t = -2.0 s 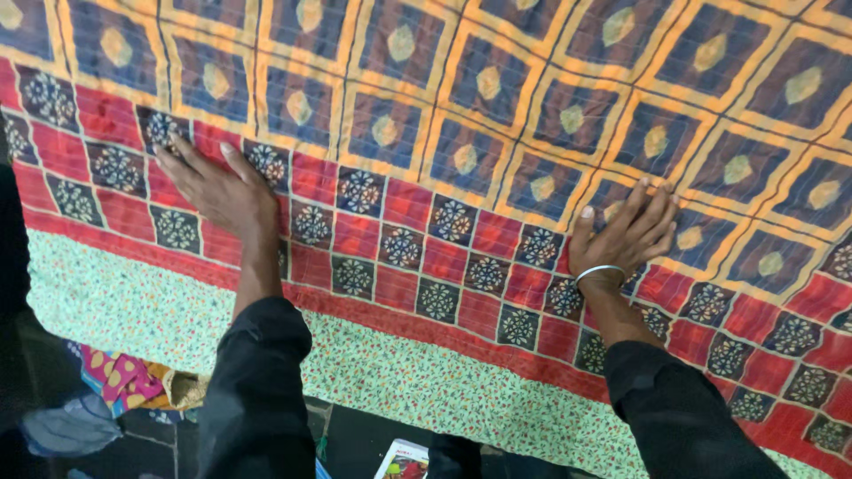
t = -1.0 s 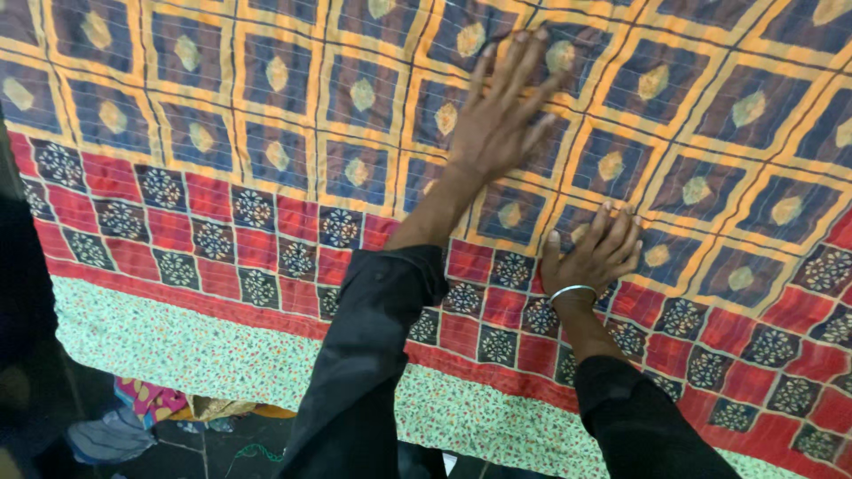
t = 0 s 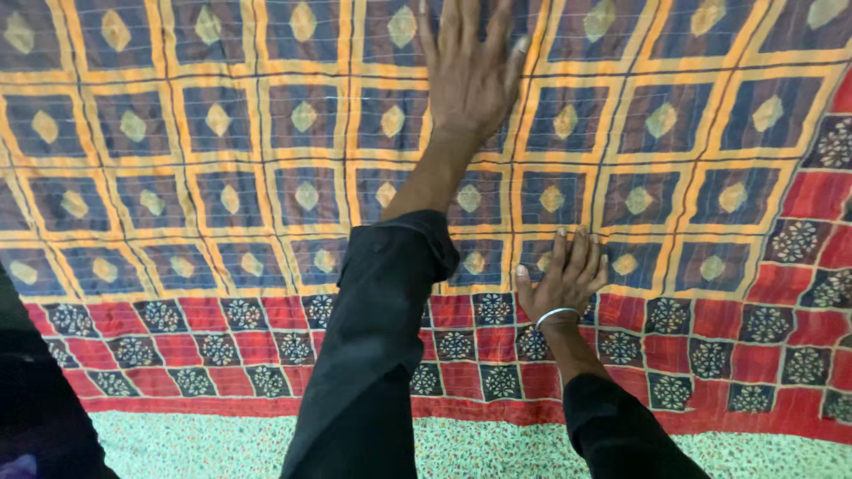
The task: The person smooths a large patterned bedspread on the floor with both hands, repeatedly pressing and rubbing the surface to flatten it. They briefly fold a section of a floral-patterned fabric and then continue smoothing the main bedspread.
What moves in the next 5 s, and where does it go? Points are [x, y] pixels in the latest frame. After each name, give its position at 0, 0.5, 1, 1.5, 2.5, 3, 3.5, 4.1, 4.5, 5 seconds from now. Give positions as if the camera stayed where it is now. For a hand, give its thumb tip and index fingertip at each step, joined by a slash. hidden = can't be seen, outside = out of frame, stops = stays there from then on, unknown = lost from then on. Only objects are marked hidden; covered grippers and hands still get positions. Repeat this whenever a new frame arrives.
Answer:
checkered patterned bedspread with green floral border: [426, 200] [427, 206] [376, 257] [389, 269] [333, 381] [316, 328] [296, 306] [288, 298] [290, 252] [282, 228]
left hand: [521, 45]/outside [479, 49]/outside [230, 170]/[196, 144] [337, 257]/[299, 230] [157, 449]/[115, 439] [339, 445]/[318, 412] [201, 347]/[179, 308] [163, 348]/[126, 328] [320, 317]/[301, 278] [31, 172]/outside
right hand: [524, 266]/[564, 232] [526, 269]/[566, 237] [543, 257]/[580, 226] [564, 248]/[601, 212] [347, 347]/[348, 307] [366, 224]/[392, 188] [400, 200]/[429, 165] [449, 192]/[501, 181] [415, 190]/[471, 179] [410, 187]/[479, 181]

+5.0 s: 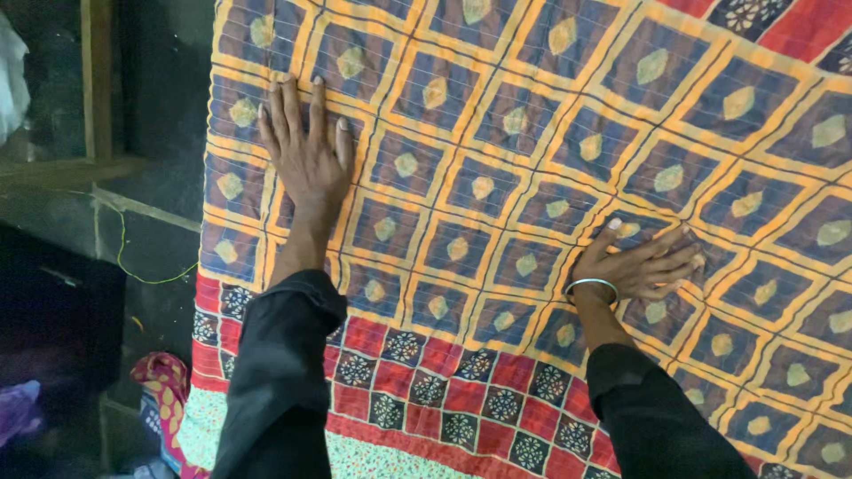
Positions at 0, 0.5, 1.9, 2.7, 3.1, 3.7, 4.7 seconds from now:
checkered patterned bedspread with green floral border: [513, 226] [530, 226] [524, 173] [529, 151] [525, 151] [550, 135] [516, 165]
left hand: [343, 126]/[320, 86] [351, 139]/[327, 104] [545, 167]/[547, 126] [541, 54]/[533, 5] outside outside [357, 55]/[332, 25]
right hand: [620, 222]/[687, 232] [621, 222]/[683, 226] [634, 136]/[700, 156] unknown

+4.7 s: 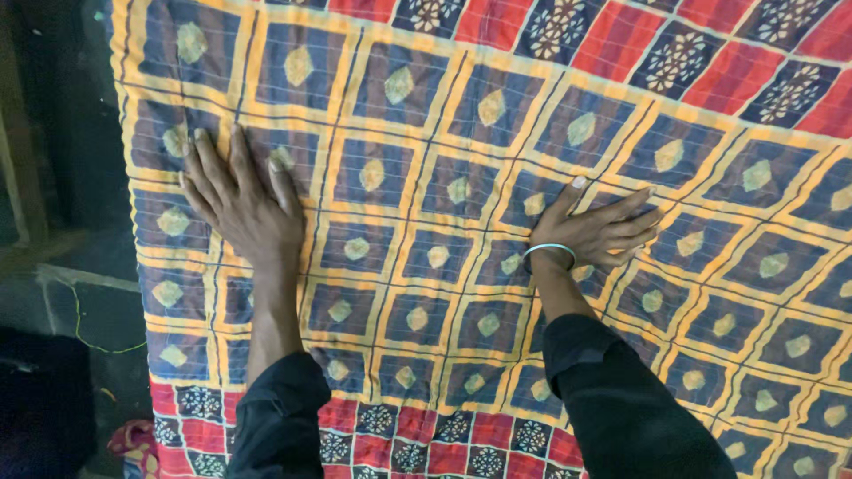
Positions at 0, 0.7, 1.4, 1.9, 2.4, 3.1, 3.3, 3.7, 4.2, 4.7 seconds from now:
checkered patterned bedspread with green floral border: [479, 239] [450, 284] [441, 255] [439, 328] [447, 357] [395, 398] [414, 394] [425, 401] [451, 400] [459, 369]
left hand: [276, 162]/[237, 130] [349, 198]/[325, 155] [515, 328]/[518, 290] [281, 271]/[255, 239] [372, 275]/[368, 246] [247, 397]/[219, 382] [283, 407]/[261, 388] [479, 354]/[479, 320] [313, 370]/[283, 351] [434, 383]/[420, 356]
right hand: [583, 175]/[652, 192] [586, 178]/[657, 182] [593, 168]/[661, 168] [602, 165]/[661, 174] [546, 224]/[572, 201] [479, 379]/[499, 347] [481, 383]/[505, 353] [482, 381]/[511, 349] [492, 386]/[522, 349] [494, 385]/[517, 349]

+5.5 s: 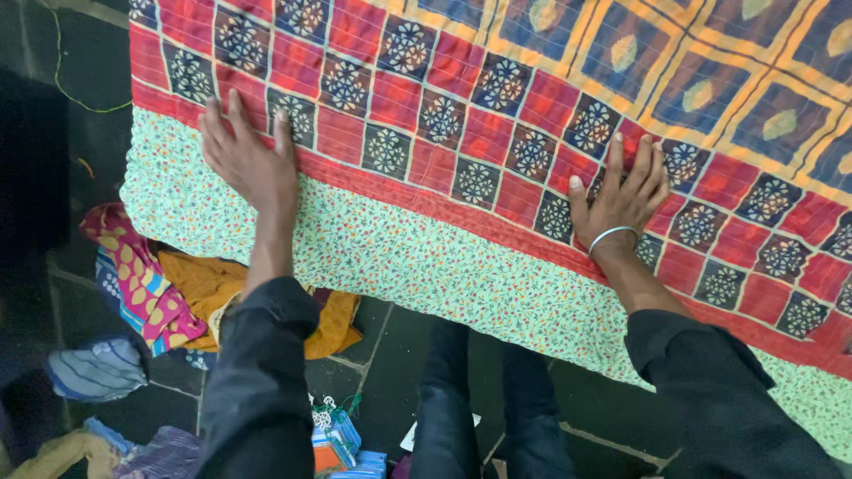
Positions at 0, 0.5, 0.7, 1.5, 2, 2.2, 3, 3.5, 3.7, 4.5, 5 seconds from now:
checkered patterned bedspread with green floral border: [499, 140] [491, 124] [507, 130] [580, 98] [628, 66] [632, 50] outside outside [527, 1] [352, 81] [317, 76]
left hand: [284, 114]/[231, 91] [480, 213]/[478, 173] [324, 150]/[300, 112] [701, 213]/[727, 178] [620, 26]/outside outside outside [498, 7]/outside [494, 7]/outside [195, 60]/[159, 11] [133, 96]/[166, 129]
right hand: [573, 178]/[619, 136] [568, 170]/[609, 133] [571, 170]/[612, 134] [722, 145]/[775, 106] [756, 131]/[807, 95] [753, 131]/[814, 96] outside outside outside [273, 95]/[290, 43] [274, 111]/[285, 64]

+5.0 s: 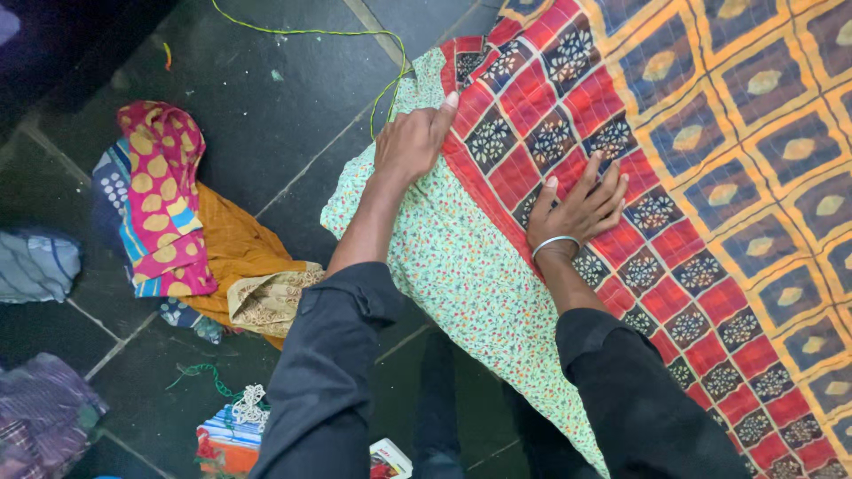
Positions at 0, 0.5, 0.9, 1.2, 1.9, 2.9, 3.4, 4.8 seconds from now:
checkered patterned bedspread with green floral border: [652, 206] [647, 206] [659, 216] [712, 241] [766, 299] outside outside outside
left hand: [453, 105]/[437, 132] [382, 178]/[367, 162] [366, 204]/[345, 212] [429, 245]/[432, 265] [581, 327]/[575, 313] [645, 342]/[646, 324] [770, 417]/[793, 395] [791, 405]/[812, 383]
right hand: [551, 180]/[599, 155] [565, 176]/[618, 149] [552, 147]/[608, 115] [599, 248]/[641, 210] [562, 355]/[574, 351] [674, 368]/[656, 376] [778, 442]/[799, 475] [784, 465]/outside

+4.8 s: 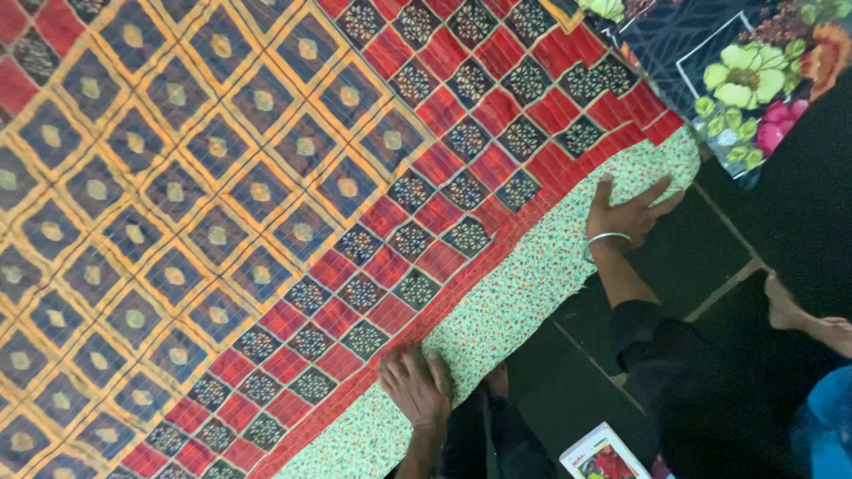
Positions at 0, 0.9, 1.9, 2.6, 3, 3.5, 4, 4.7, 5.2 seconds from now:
checkered patterned bedspread with green floral border: [280, 206] [372, 126] [342, 116] [313, 99] [319, 99] [340, 126] [327, 142] [299, 148] [301, 124]
left hand: [436, 350]/[409, 338] [377, 124]/[353, 111] [373, 91]/[352, 76] [371, 99]/[350, 84] [369, 97]/[349, 81] [369, 103]/[349, 89] [390, 127]/[370, 113] [395, 128]/[376, 116] [260, 42]/[242, 38]
right hand: [603, 179]/[671, 176] [671, 152]/[685, 158] [622, 163]/[623, 174] [548, 18]/[564, 2] [552, 9]/outside [511, 78]/[551, 25] [536, 55]/[561, 8] [501, 18]/outside [504, 6]/outside

